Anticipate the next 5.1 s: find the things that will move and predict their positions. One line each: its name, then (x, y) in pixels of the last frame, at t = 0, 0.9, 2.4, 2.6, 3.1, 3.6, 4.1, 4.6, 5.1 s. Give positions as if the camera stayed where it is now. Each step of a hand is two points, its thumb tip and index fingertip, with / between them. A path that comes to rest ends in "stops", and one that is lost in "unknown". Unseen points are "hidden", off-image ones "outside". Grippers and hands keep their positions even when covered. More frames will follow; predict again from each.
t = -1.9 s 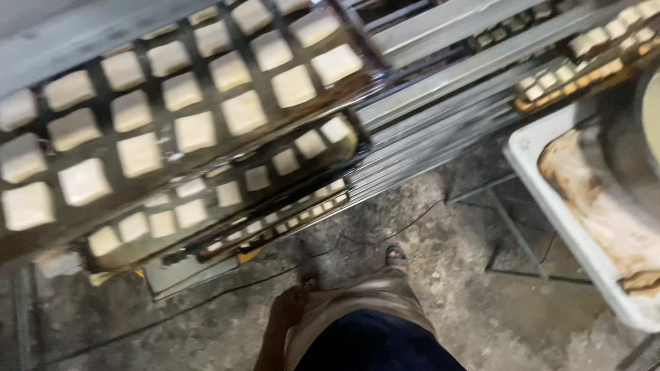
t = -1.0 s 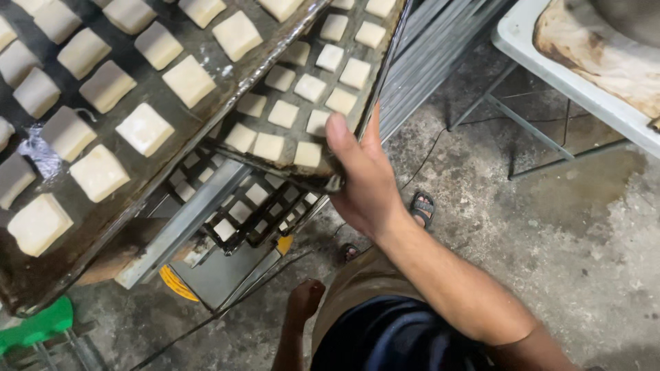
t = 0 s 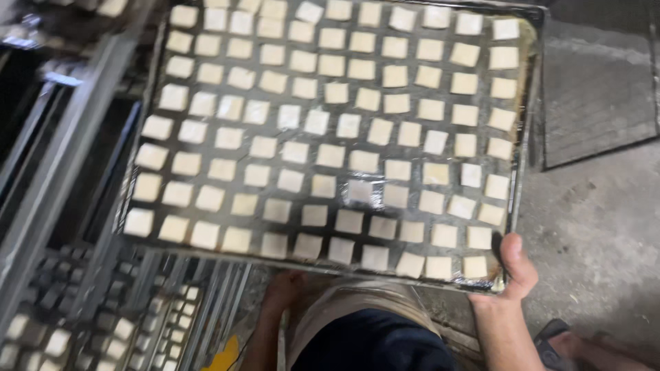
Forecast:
dark baking tray of pale dough squares: (330, 139) (520, 47) (485, 83) (483, 87) (490, 86) (480, 88) (482, 97) (480, 89) (482, 85)
left hand: (302, 282)/(307, 281) (365, 12)/(351, 13) outside (368, 2)/outside outside/(539, 6) outside outside outside outside
right hand: (516, 246)/(476, 205) (547, 126)/(562, 118) (533, 158)/(537, 150) (538, 158)/(542, 151) (539, 156)/(547, 150) (530, 165)/(534, 159) (541, 170)/(544, 164) (528, 165)/(531, 159) (521, 161)/(527, 153)

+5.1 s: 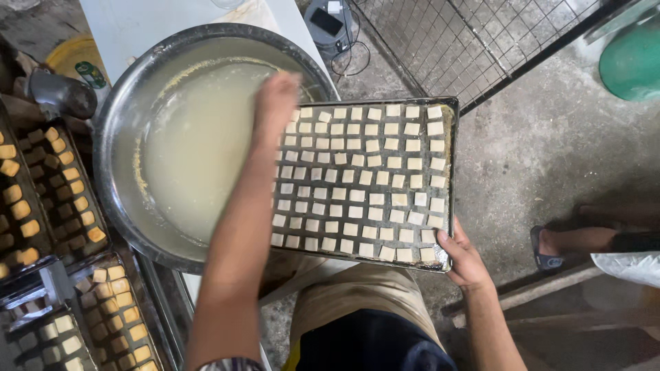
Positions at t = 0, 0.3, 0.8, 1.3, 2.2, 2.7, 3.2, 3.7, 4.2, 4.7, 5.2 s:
dark baking tray of pale dough squares: (356, 180) (353, 182) (353, 179) (350, 176) (348, 172) (351, 175) (352, 173) (348, 171) (356, 169) (342, 139) (342, 137)
left hand: (295, 88)/(302, 84) (199, 167)/(199, 174) (375, 81)/(388, 97) (338, 110)/(342, 99) (421, 180)/(425, 181) (210, 199)/(191, 199) (326, 183)/(339, 192) (371, 191)/(380, 190) (210, 196)/(227, 198) (389, 192)/(394, 194) (217, 196)/(205, 197)
right hand: (440, 240)/(437, 214) (444, 237)/(448, 208) (445, 232)/(448, 204) (437, 231)/(442, 204) (436, 239)/(441, 207) (440, 240)/(439, 220) (447, 243)/(438, 215) (440, 242)/(438, 213) (453, 245)/(448, 217) (429, 215)/(422, 191) (423, 208)/(421, 188)

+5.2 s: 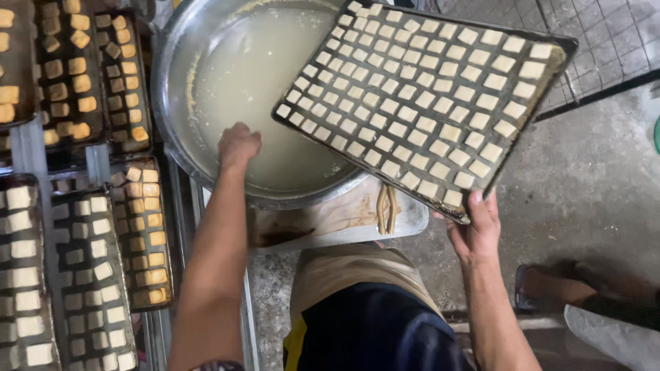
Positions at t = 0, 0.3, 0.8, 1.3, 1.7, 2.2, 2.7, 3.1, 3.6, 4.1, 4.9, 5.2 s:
dark baking tray of pale dough squares: (415, 101) (426, 100) (406, 89) (450, 107) (443, 116) (443, 116) (458, 113) (446, 125) (413, 152) (397, 198) (402, 221) (403, 218)
left hand: (262, 132)/(249, 131) (254, 123)/(265, 132) (324, 96)/(338, 113) (250, 131)/(242, 139) (331, 79)/(346, 94) (244, 134)/(227, 131) (286, 88)/(295, 102) (351, 58)/(369, 61) (296, 109)/(314, 114) (357, 122)/(370, 130) (346, 126)/(354, 130) (322, 129)/(340, 134)
right hand: (477, 194)/(478, 174) (485, 202)/(487, 182) (463, 188)/(464, 174) (501, 226)/(507, 192) (487, 225)/(494, 190) (503, 229)/(510, 194) (517, 226)/(520, 190) (511, 231)/(510, 193) (504, 235)/(491, 206) (501, 270)/(485, 242) (490, 330)/(483, 294) (492, 324)/(481, 291)

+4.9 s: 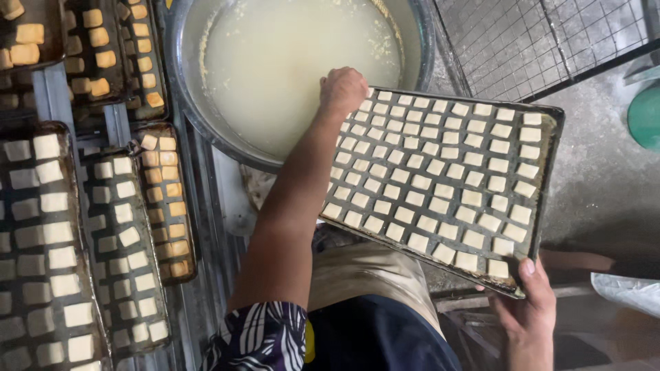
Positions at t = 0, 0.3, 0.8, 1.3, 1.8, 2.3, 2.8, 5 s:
dark baking tray of pale dough squares: (428, 177) (428, 173) (410, 159) (428, 135) (416, 137) (430, 172) (445, 173) hidden
left hand: (362, 91)/(369, 96) (338, 94)/(355, 100) (292, 115)/(303, 103) (278, 289)/(274, 284) (561, 239)/(542, 197) (390, 278)/(395, 265) (323, 335)/(322, 330) (396, 287)/(389, 278)
right hand: (524, 271)/(510, 242) (525, 265)/(508, 239) (517, 241)/(508, 217) (574, 185)/(554, 179) (566, 208)/(545, 191) (565, 262)/(542, 226) (586, 247)/(576, 228) unknown

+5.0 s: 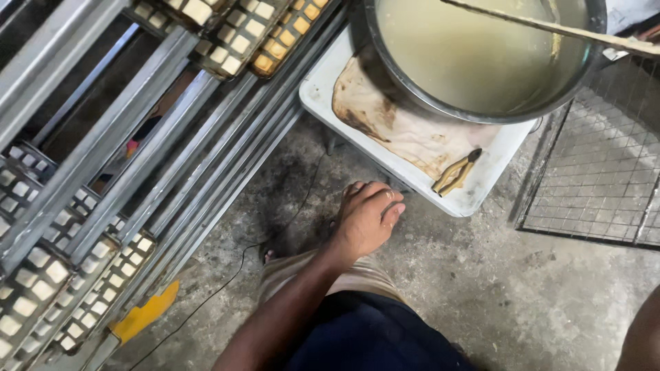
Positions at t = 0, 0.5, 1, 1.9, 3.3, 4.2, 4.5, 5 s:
dark baking tray of pale dough squares: hidden hidden hidden (117, 69) (108, 105) hidden hidden hidden
dark baking tray of pale dough squares: (26, 268) (26, 268) (26, 268) (26, 268) (142, 205) (439, 132) (528, 131) (543, 81)
left hand: (403, 214)/(403, 204) (318, 239)/(319, 229) (206, 296)/(211, 286) (185, 334)/(189, 324) (211, 320)/(210, 318) (314, 140)/(318, 135) (443, 112)/(455, 109) (498, 126)/(503, 127)

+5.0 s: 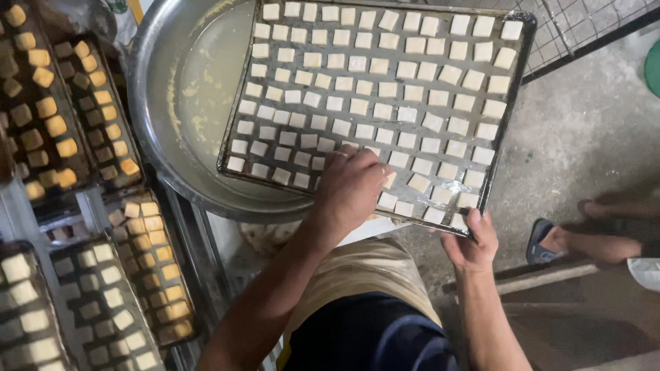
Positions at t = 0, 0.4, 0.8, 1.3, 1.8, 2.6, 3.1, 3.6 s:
dark baking tray of pale dough squares: (373, 108) (368, 95) (407, 115) (417, 120) (427, 123) (411, 128) stops
left hand: (384, 185)/(388, 179) (236, 91)/(239, 91) (232, 111)/(242, 119) (460, 159)/(458, 168) (406, 203)/(407, 202) (264, 137)/(262, 132) (334, 140)/(338, 144) (359, 125)/(362, 127)
right hand: (471, 209)/(466, 197) (459, 211)/(459, 202) (481, 228)/(481, 219) (475, 217)/(474, 204) (482, 215)/(478, 199) (488, 218)/(486, 208) (492, 217)/(487, 211) (489, 218)/(483, 202)

